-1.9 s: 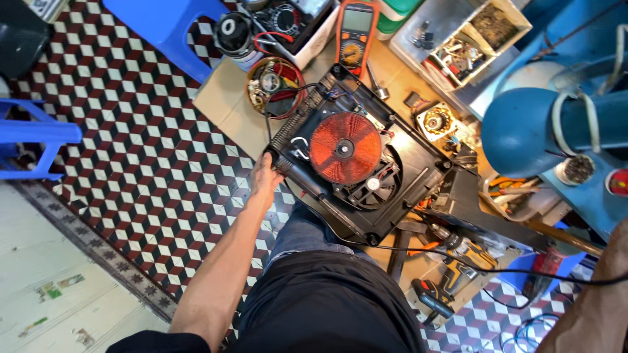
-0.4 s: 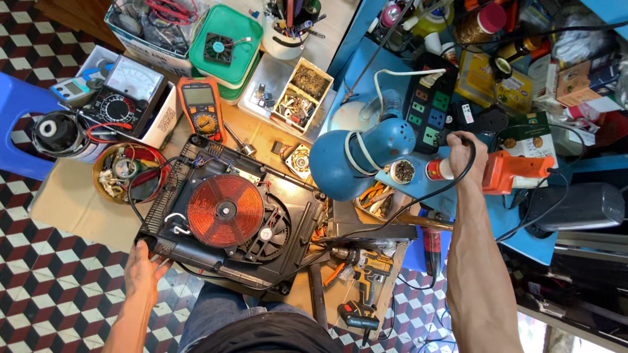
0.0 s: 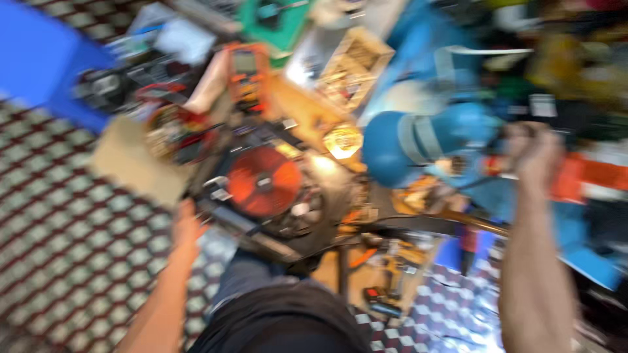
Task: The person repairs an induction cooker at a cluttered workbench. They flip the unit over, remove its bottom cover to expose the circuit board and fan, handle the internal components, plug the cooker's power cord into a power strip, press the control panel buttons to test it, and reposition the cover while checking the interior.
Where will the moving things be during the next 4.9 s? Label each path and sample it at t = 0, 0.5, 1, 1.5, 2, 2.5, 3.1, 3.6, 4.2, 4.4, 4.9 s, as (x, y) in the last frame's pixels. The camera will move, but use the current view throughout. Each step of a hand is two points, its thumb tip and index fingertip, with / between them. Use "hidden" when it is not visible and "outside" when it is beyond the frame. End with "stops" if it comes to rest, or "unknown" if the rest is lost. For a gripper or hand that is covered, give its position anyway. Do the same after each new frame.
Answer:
black power cord with plug: (461, 188) (463, 179) (459, 179) (472, 164) (475, 178) (471, 184) (477, 186) (483, 177) hidden hidden hidden
left hand: (186, 196)/(196, 196) (185, 195)/(190, 190) (189, 194)/(197, 192) (433, 212)/(439, 197) (479, 149)/(485, 126) (469, 154)/(474, 129) (474, 150)/(477, 125) (457, 238)/(468, 214) (314, 346)/(286, 343) outside outside
right hand: (541, 123)/(517, 122) (499, 116)/(498, 115) (508, 127)/(516, 118) (498, 129)/(508, 123) (487, 123)/(483, 127) (488, 118)/(471, 121) (487, 127)/(491, 121) (526, 195)/(536, 186) outside outside outside

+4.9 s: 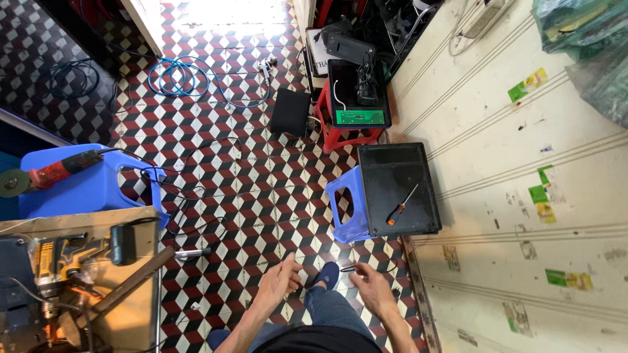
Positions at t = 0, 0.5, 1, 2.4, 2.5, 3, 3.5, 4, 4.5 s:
black device with bundled cord: (367, 86) (367, 86) (367, 86) (417, 163) (415, 183) (402, 189) hidden hidden hidden
dark grey folding appliance with angled arm: (350, 47) (350, 47) (350, 47) (350, 47) (350, 47) (350, 47) (343, 43) (346, 48) (354, 61)
left hand: (290, 255)/(299, 269) (322, 213)/(329, 228) (315, 149)/(321, 163) (318, 139)/(319, 150) (317, 142)/(318, 153) (317, 141)/(318, 150) (336, 99)/(327, 102) (337, 104)/(331, 108) (343, 100)/(339, 109)
right hand: (350, 274)/(355, 264) (370, 230)/(371, 226) (362, 122)/(375, 120) (407, 167)/(431, 172) (404, 185)/(430, 193) (405, 185)/(432, 188) (357, 71)/(363, 52) (366, 68)/(367, 57) (377, 74)/(376, 67)

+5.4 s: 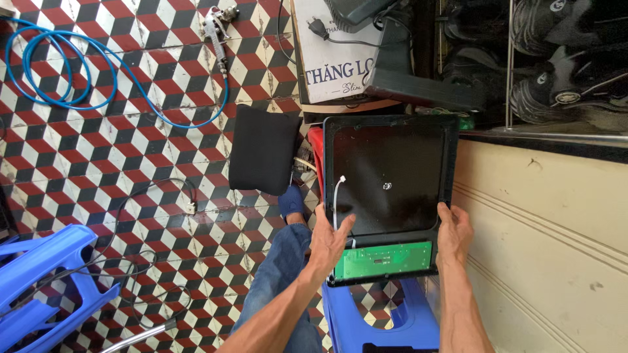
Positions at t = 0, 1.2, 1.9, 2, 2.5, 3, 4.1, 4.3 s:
black glass cooker top cover with green circuit board: (389, 198) outside outside outside outside outside outside outside
left hand: (354, 214)/(334, 198) outside outside outside outside outside outside outside
right hand: (442, 198)/(447, 200) outside outside outside outside outside outside outside

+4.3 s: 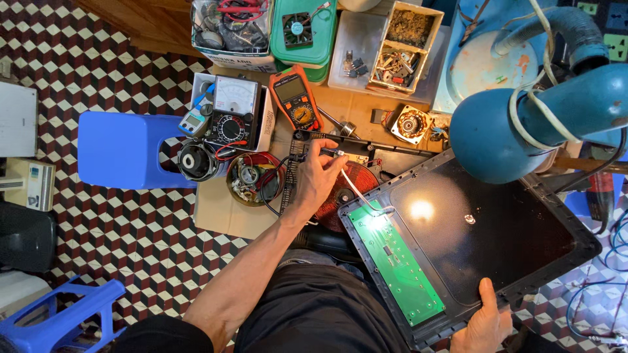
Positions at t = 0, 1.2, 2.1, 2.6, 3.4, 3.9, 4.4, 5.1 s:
left hand: (345, 158)/(335, 149) (357, 154)/(358, 149) (358, 160)/(359, 156) (358, 162)/(359, 160) (357, 166)/(357, 162) (356, 165)/(357, 161) (356, 161)/(358, 158) outside/(434, 302)
right hand: (487, 282)/(488, 278) (483, 284)/(488, 280) (483, 285)/(488, 285) (485, 287)/(492, 282) (487, 291)/(491, 288) (483, 290)/(492, 286) (491, 292)/(495, 288) (503, 281)/(503, 280)

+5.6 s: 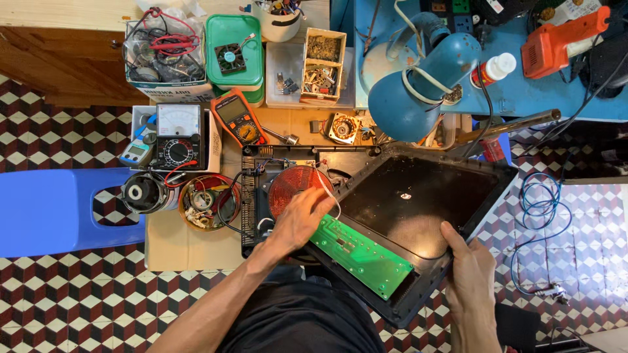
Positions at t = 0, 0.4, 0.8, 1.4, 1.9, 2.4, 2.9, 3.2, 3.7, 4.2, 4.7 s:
black glass cooker top cover with green circuit board: (407, 221) (410, 220) (393, 216) (387, 205) (371, 196) (325, 157) (300, 184) (314, 187) (315, 182) (316, 177) (307, 177)
blue gooseneck desk lamp: (422, 88) (422, 88) (422, 88) (437, 63) outside (434, 104) (416, 156) (416, 156) (351, 106) (319, 82) (321, 86)
left hand: (329, 202)/(321, 190) (347, 221)/(337, 207) (385, 213)/(380, 194) (450, 75)/(445, 12) outside (438, 94)/(412, 9) (181, 131)/(218, 126) (228, 182)/(236, 163) (241, 200)/(250, 187) (254, 201)/(252, 201) (267, 223)/(264, 194)
right hand: (447, 228)/(445, 235) (433, 227)/(439, 223) (406, 215)/(417, 223) (411, 217)/(417, 219) (386, 200)/(395, 198) (359, 178)/(358, 169) (338, 193)/(331, 186) (340, 208)/(325, 189) (349, 108)/(361, 101) (316, 93)/(308, 78) (302, 77)/(300, 76)

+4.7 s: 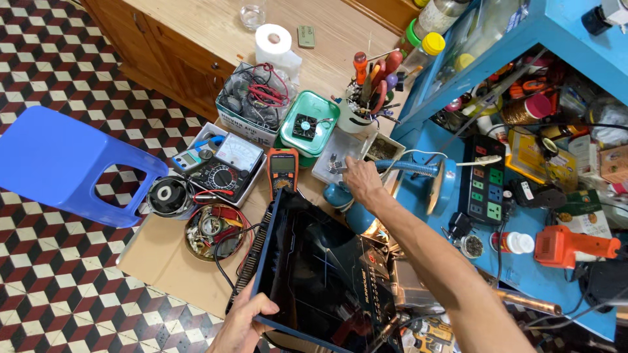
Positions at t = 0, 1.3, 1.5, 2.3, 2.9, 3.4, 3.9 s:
black glass cooker top cover with green circuit board: (324, 275) (318, 293) (316, 291) (317, 295) (305, 299) (318, 297) (314, 284)
blue gooseneck desk lamp: (363, 191) (477, 183) (479, 183) (455, 203) (465, 212) stops
left hand: (270, 303)/(276, 268) (258, 346)/(265, 298) (254, 343)/(259, 299) (245, 332)/(262, 297) (218, 325)/(233, 291) (237, 311)/(234, 293) (236, 294)/(231, 279)
right hand: (352, 178)/(350, 176) (492, 179)/(498, 168) (491, 178)/(497, 169) (493, 237)/(510, 213) (383, 318)/(378, 319) (390, 311)/(388, 314) (381, 297)/(383, 297)

